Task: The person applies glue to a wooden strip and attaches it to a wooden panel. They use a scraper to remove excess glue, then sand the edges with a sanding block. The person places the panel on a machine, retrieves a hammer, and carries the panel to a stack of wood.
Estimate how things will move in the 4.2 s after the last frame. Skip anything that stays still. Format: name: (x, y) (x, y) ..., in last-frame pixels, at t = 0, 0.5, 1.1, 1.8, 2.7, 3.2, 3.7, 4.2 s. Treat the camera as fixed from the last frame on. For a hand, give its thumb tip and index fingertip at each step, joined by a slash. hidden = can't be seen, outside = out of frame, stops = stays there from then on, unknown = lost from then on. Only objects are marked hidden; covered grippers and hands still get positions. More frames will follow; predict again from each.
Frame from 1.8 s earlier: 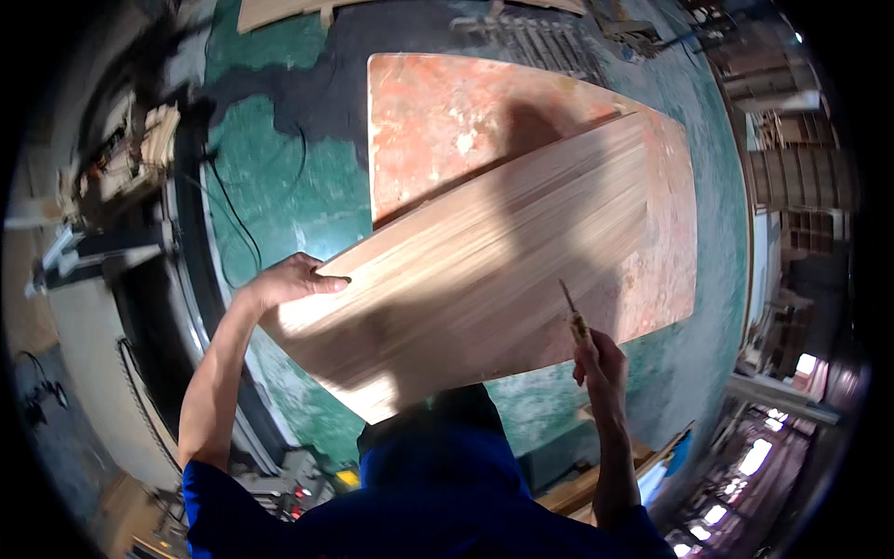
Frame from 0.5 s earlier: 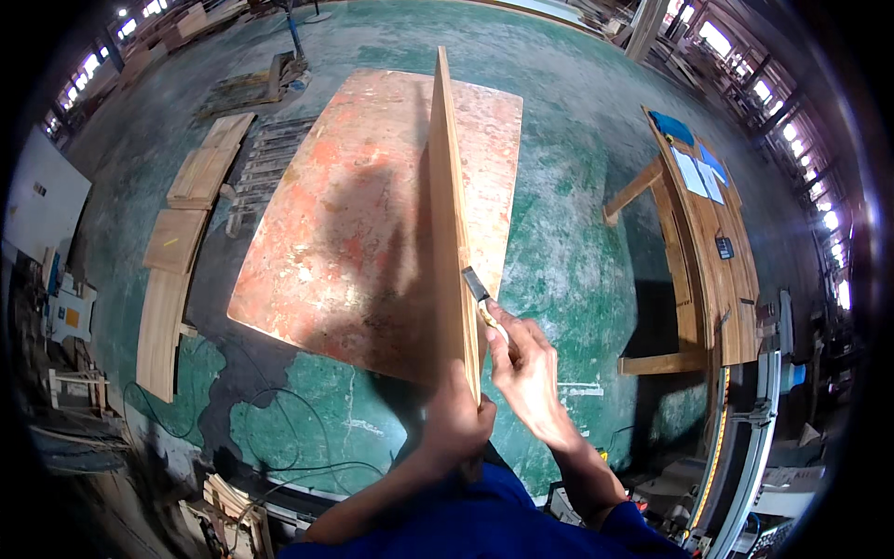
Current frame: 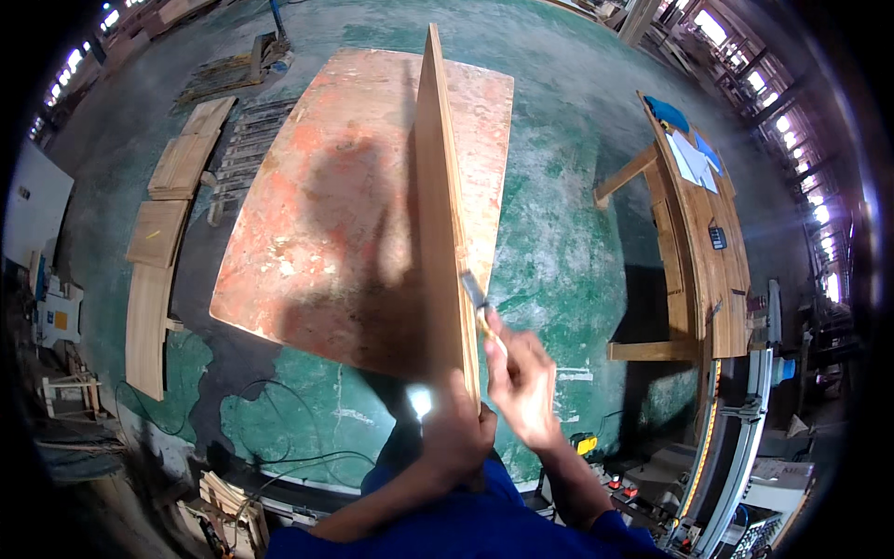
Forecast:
metal scraper with yellowish handle: (481, 306) (475, 277) (478, 291) (479, 269) (484, 293) (477, 290) stops
right hand: (493, 344)/(494, 315) (491, 326)/(491, 297) (493, 334)/(492, 304) (493, 318)/(494, 288) (497, 330)/(496, 300) (494, 328)/(493, 298) (491, 319)/(493, 291) (494, 319)/(493, 291)

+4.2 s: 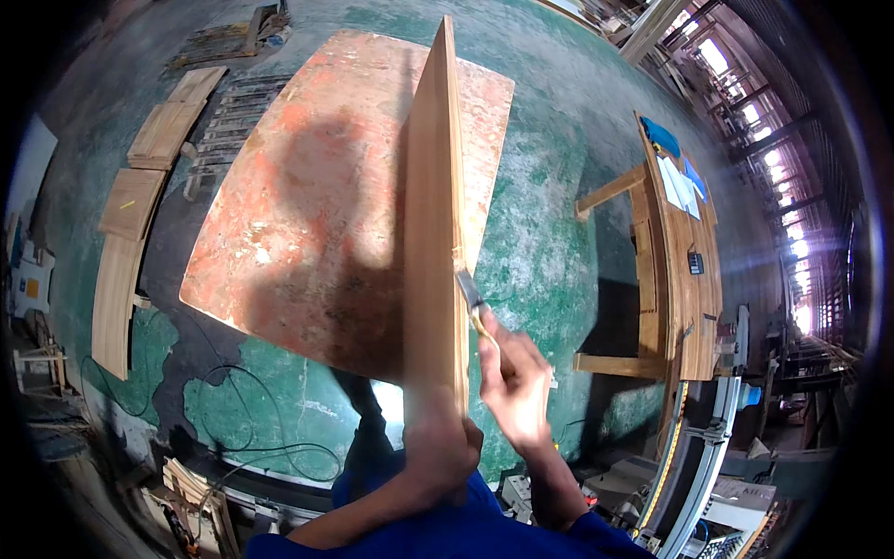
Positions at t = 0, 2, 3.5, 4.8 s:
light wooden panel: (437, 240) (438, 278) (428, 274) (430, 277)
metal scraper with yellowish handle: (475, 306) (438, 217) (425, 220) (430, 229)
left hand: (465, 417)/(445, 391) (376, 451)/(381, 462) (373, 446)/(377, 453) (377, 445)/(385, 449)
right hand: (488, 341)/(489, 312) (447, 177)/(437, 202) (429, 182)/(418, 210) (432, 190)/(425, 213)

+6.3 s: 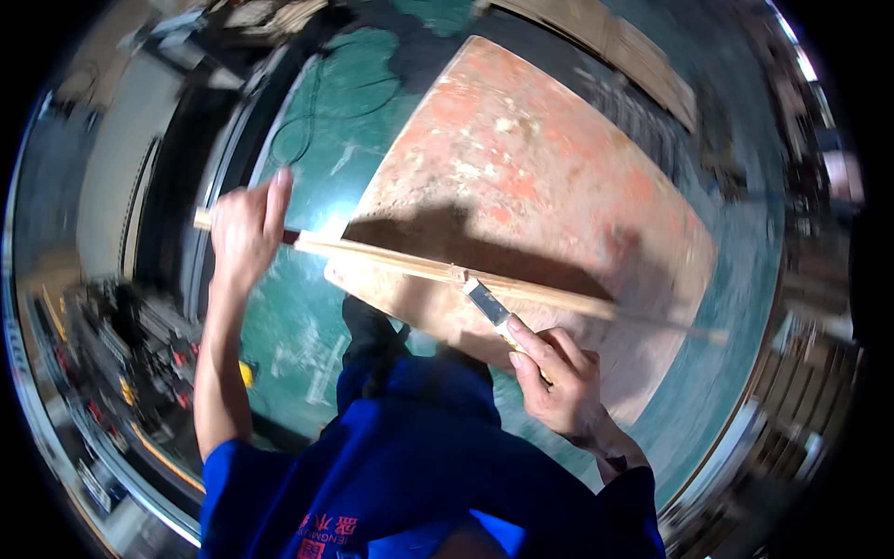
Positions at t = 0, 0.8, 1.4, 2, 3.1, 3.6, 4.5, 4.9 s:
light wooden panel: (454, 275) (482, 283) (475, 282) (476, 286) (474, 291) stops
metal scraper with yellowish handle: (499, 316) (530, 304) (440, 334) (441, 347) (447, 351) (445, 340) (434, 342) (423, 346)
left hand: (289, 175)/(275, 211) (323, 266)/(292, 236) (319, 270)/(289, 237) (315, 279)/(289, 245) (315, 290)/(285, 260) stops
right hand: (525, 356)/(516, 324) (479, 348)/(512, 327) (412, 371)/(442, 349) (413, 380)/(444, 362) (413, 383)/(448, 368) (402, 378)/(441, 360) (398, 378)/(433, 361) (398, 380)/(431, 362)

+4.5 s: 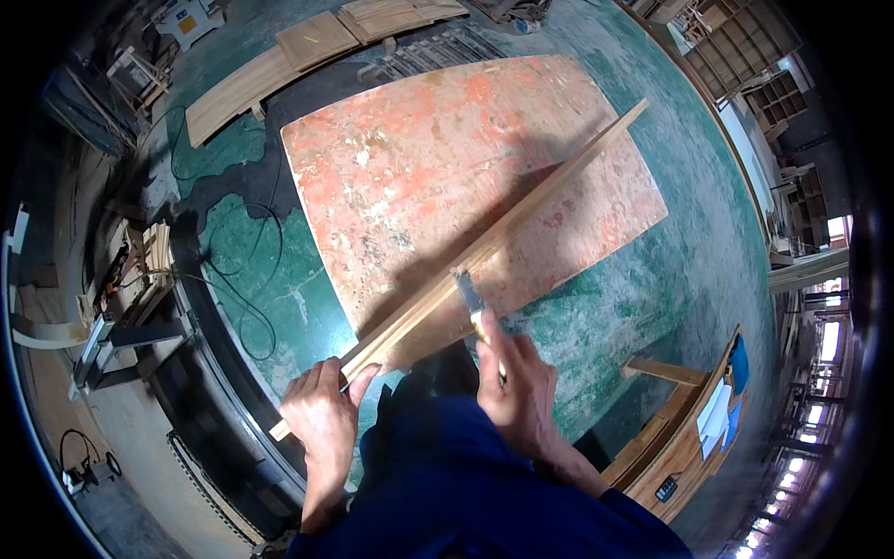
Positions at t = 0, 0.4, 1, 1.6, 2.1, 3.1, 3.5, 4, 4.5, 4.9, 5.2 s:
light wooden panel: (471, 263) (473, 262) (474, 263) (479, 254) (473, 253) (419, 263) (446, 130) stops
metal scraper with yellowish handle: (475, 307) (475, 319) (470, 302) (553, 241) (555, 268) hidden hidden (632, 471) (621, 531) (620, 531) (639, 527)
left hand: (376, 370)/(338, 376) (377, 370)/(337, 378) (377, 374)/(338, 373) (373, 371)/(332, 375) (366, 368)/(330, 374) (304, 302)/(303, 299) (428, 404)/(425, 397) (520, 364)/(517, 360) (653, 360)/(656, 360) (623, 382)/(620, 377) (623, 376)/(619, 372)
right hand: (485, 355)/(487, 317) (487, 357)/(487, 319) (485, 348)/(477, 308) (538, 297)/(537, 270) (558, 294)/(568, 271) (557, 404)/(559, 422) (560, 459)/(554, 478) (617, 464)/(595, 470) (604, 519)/(596, 517) (599, 524)/(593, 532) (622, 524)/(617, 530)

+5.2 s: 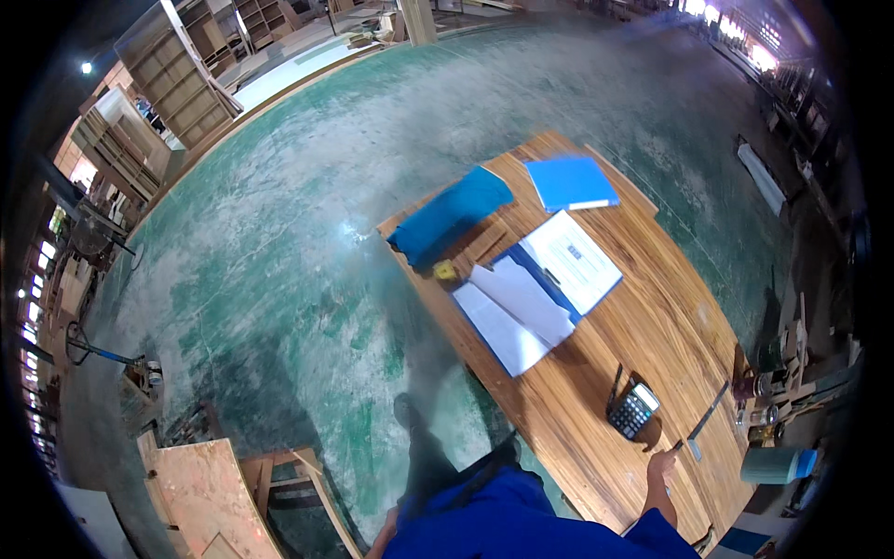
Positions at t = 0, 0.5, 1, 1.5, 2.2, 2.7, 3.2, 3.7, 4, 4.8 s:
metal scraper with yellowish handle: (675, 449) (641, 449) hidden hidden hidden hidden hidden hidden hidden hidden
left hand: (403, 511)/(402, 508) (312, 383)/(315, 384) (292, 340)/(294, 344) (286, 239)/(288, 246) (343, 24)/(345, 23) outside outside (401, 24)/(403, 26) (397, 53)/(396, 56) (380, 22)/(380, 23)
right hand: (663, 451)/(671, 453) (578, 369)/(577, 366) (466, 199)/(468, 196) (369, 139)/(371, 142) (426, 153)/(429, 155) (467, 110)/(468, 112) (444, 102)/(444, 105) (480, 48)/(481, 50) (457, 22)/(458, 24) (427, 20)/(428, 21)

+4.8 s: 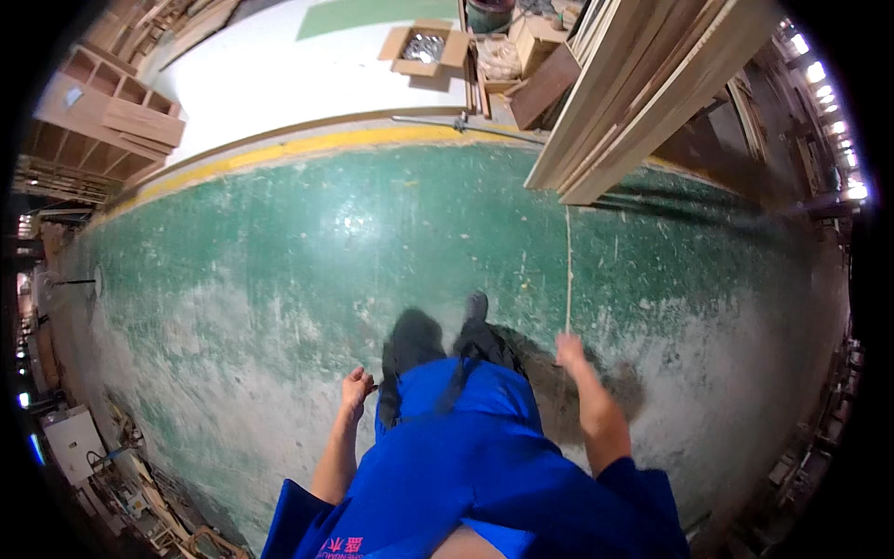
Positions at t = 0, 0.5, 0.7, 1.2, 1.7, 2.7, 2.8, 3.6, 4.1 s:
pale marbled sanding block: (472, 81) (472, 81) (472, 81) (471, 92) (458, 97) (193, 299) (191, 315) (221, 355) (212, 439)
left hand: (369, 374)/(369, 372) (383, 248)/(382, 249) (395, 142)/(397, 150) (423, 241)/(426, 250) (463, 241)/(470, 246) (243, 292)/(233, 312) (240, 303)/(232, 325) (323, 442)/(334, 442) (285, 538)/(286, 541)
right hand: (559, 345)/(557, 345) (516, 144)/(515, 145) (491, 120)/(492, 121) (480, 117)/(486, 119) (474, 115)/(481, 120) (223, 297)/(226, 302) (219, 310)/(224, 316) (230, 366)/(223, 348) (221, 443)/(220, 432)

